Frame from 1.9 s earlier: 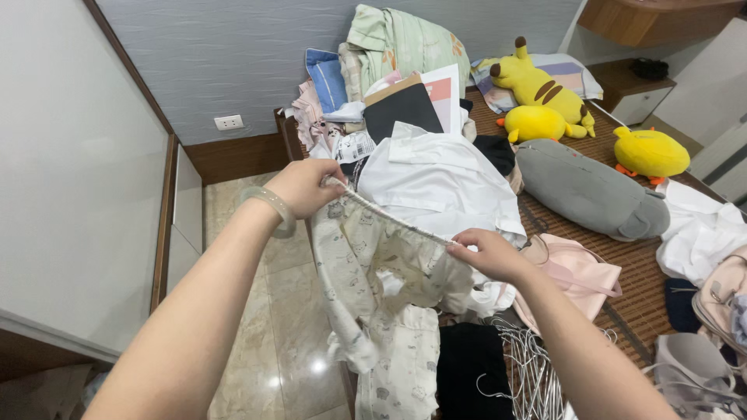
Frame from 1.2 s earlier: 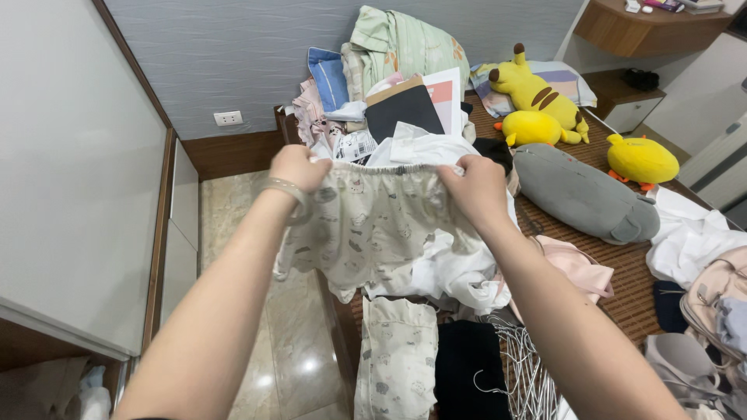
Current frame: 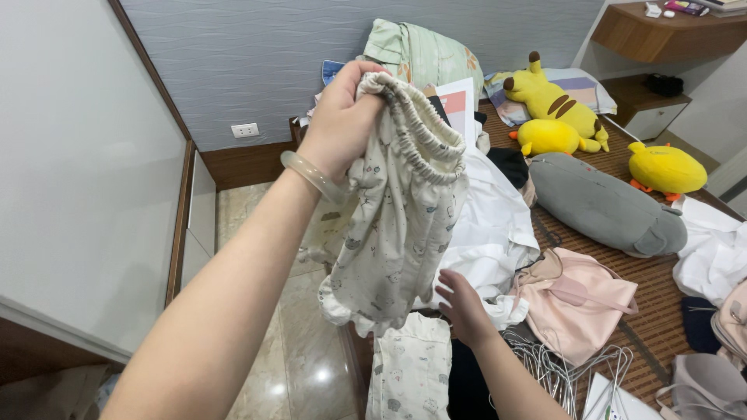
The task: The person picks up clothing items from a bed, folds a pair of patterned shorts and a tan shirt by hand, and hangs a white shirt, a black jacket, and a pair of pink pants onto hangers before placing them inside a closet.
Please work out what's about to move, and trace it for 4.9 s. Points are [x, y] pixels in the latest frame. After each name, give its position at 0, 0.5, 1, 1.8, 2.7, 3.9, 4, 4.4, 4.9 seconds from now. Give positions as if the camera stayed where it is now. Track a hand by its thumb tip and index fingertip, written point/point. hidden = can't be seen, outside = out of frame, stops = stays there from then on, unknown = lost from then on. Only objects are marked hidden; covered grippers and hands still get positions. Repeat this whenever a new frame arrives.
cream patterned shorts: [391, 210] [379, 194] [367, 210] [370, 233] [431, 395] [416, 388] [415, 391] stops
left hand: [384, 88]/[392, 75] [299, 56]/[302, 49] [277, 71]/[280, 55] [295, 95]/[296, 80] [396, 406]/[408, 407] [396, 347]/[388, 342] [395, 352]/[383, 348] [393, 356]/[388, 361] [402, 417]/[407, 414]
right hand: [449, 271]/[441, 268] [495, 231]/[469, 231] [447, 276]/[425, 279] [451, 306]/[446, 288] [484, 361]/[482, 355] [444, 370]/[468, 374] [441, 368]/[470, 372] [446, 363]/[451, 364] [410, 347]/[407, 338]

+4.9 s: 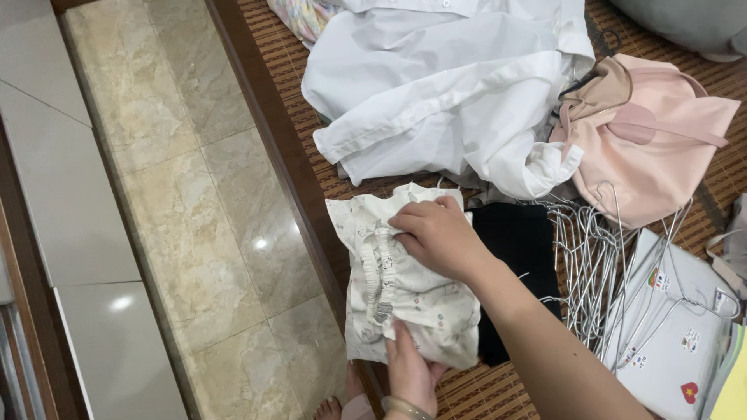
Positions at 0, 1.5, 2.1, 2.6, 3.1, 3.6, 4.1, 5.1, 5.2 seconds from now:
cream patterned shorts: [418, 292] [404, 273] [404, 245] stops
white collared shirt: [449, 82] [449, 82] [449, 82] [449, 82] [416, 78] [432, 68] outside hidden hidden
metal wire hanger: hidden hidden hidden hidden hidden [549, 35] outside hidden hidden
left hand: [396, 322]/[401, 312] [394, 275]/[388, 245] [456, 167]/[449, 137] [464, 136]/[459, 80] [404, 127]/[411, 115] [390, 120]/[386, 113] outside unknown
right hand: [402, 242]/[396, 229] [434, 255]/[451, 220] [465, 144]/[499, 159] [445, 154]/[429, 155] [489, 152]/[484, 156] [529, 71]/[528, 70] outside unknown

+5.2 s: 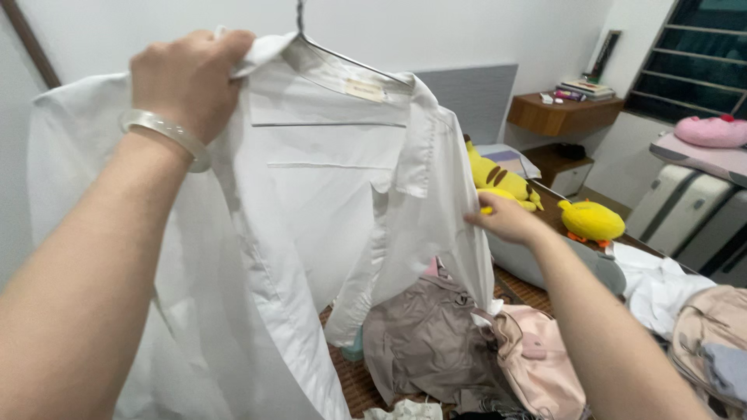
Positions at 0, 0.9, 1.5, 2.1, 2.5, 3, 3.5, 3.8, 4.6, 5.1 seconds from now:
white collared shirt: [303, 222] [392, 188] [431, 207] [407, 262] [387, 262] [288, 302] [184, 344] [129, 324] outside outside
metal wire hanger: [306, 64] [389, 51] [418, 132] [405, 232] [375, 230] [238, 252] [106, 232] outside hidden hidden
pink handbag: [535, 359] [535, 359] [535, 359] [512, 358] [491, 384] [491, 384] [491, 384] [491, 384] hidden hidden
left hand: [237, 58]/[245, 53] [336, 67]/[348, 51] [384, 165]/[390, 144] [375, 254]/[381, 238] [342, 251]/[348, 233] [219, 269]/[221, 247] outside outside unknown
right hand: [462, 218]/[465, 201] [482, 324]/[488, 325] [461, 334]/[469, 333] [501, 407]/[511, 380] [462, 258]/[467, 247] [352, 237]/[363, 237] [243, 190]/[264, 194] [124, 144]/[155, 146] outside unknown

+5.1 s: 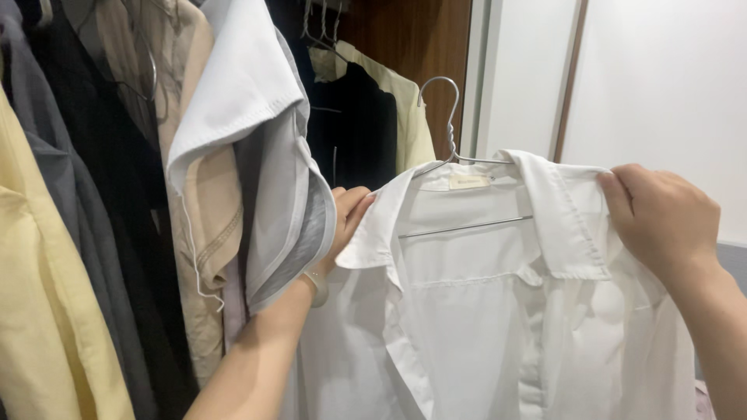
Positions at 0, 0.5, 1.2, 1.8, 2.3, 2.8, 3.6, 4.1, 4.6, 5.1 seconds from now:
white collared shirt: [479, 309] [398, 211] [319, 183] [310, 185] [302, 200] [329, 231] [363, 277] [369, 312] [385, 343] [408, 367]
metal wire hanger: [455, 173] [377, 51] [311, 39] [304, 49] [286, 44] [288, 62] hidden hidden hidden hidden
left hand: [372, 202]/[369, 201] [295, 109]/[285, 76] [273, 126]/[264, 85] [279, 160]/[275, 143] [252, 186]/[243, 181] [325, 149]/[312, 136] [437, 398]/[432, 355] outside outside outside
right hand: [607, 176]/[618, 192] [503, 67]/[511, 90] [393, 69]/[389, 73] [382, 68]/[378, 68] [357, 67]/[359, 66] [379, 142]/[403, 108] [471, 393]/[467, 342] outside outside outside

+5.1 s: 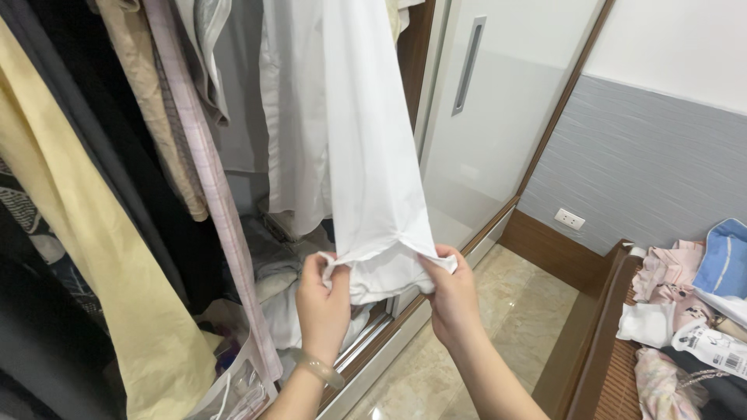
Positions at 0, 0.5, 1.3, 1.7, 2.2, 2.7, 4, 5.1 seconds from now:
white collared shirt: [350, 146] [342, 158] [285, 112] [285, 112] hidden hidden hidden hidden
left hand: [346, 266]/[340, 261] [330, 299]/[323, 304] [328, 273]/[333, 241] [358, 273]/[356, 273] outside outside outside outside
right hand: [422, 258]/[424, 253] [415, 280]/[422, 277] [391, 360]/[395, 344] [434, 380]/[443, 364] outside outside unknown

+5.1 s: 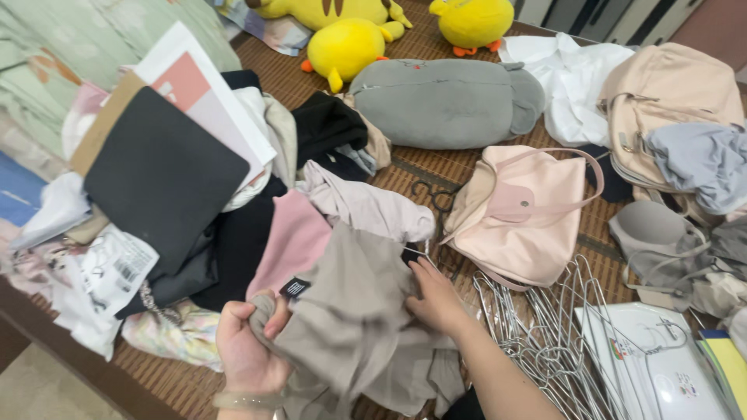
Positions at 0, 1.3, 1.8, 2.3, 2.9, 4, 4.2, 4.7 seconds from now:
tan shirt: [356, 315] [332, 368] [345, 363] [343, 369] [376, 359] [224, 200] [231, 161] [327, 161]
silver wire hanger: [417, 252] [361, 305] [546, 322] [624, 288] hidden hidden hidden hidden
left hand: [247, 294]/[259, 313] [260, 372]/[209, 322] [326, 334]/[309, 336] [425, 350]/[413, 349] [449, 402]/[424, 394] unknown
right hand: [410, 299]/[415, 263] [344, 293]/[365, 314] [548, 280]/[539, 315] [635, 319]/[637, 325] [507, 372]/[547, 296] outside outside outside

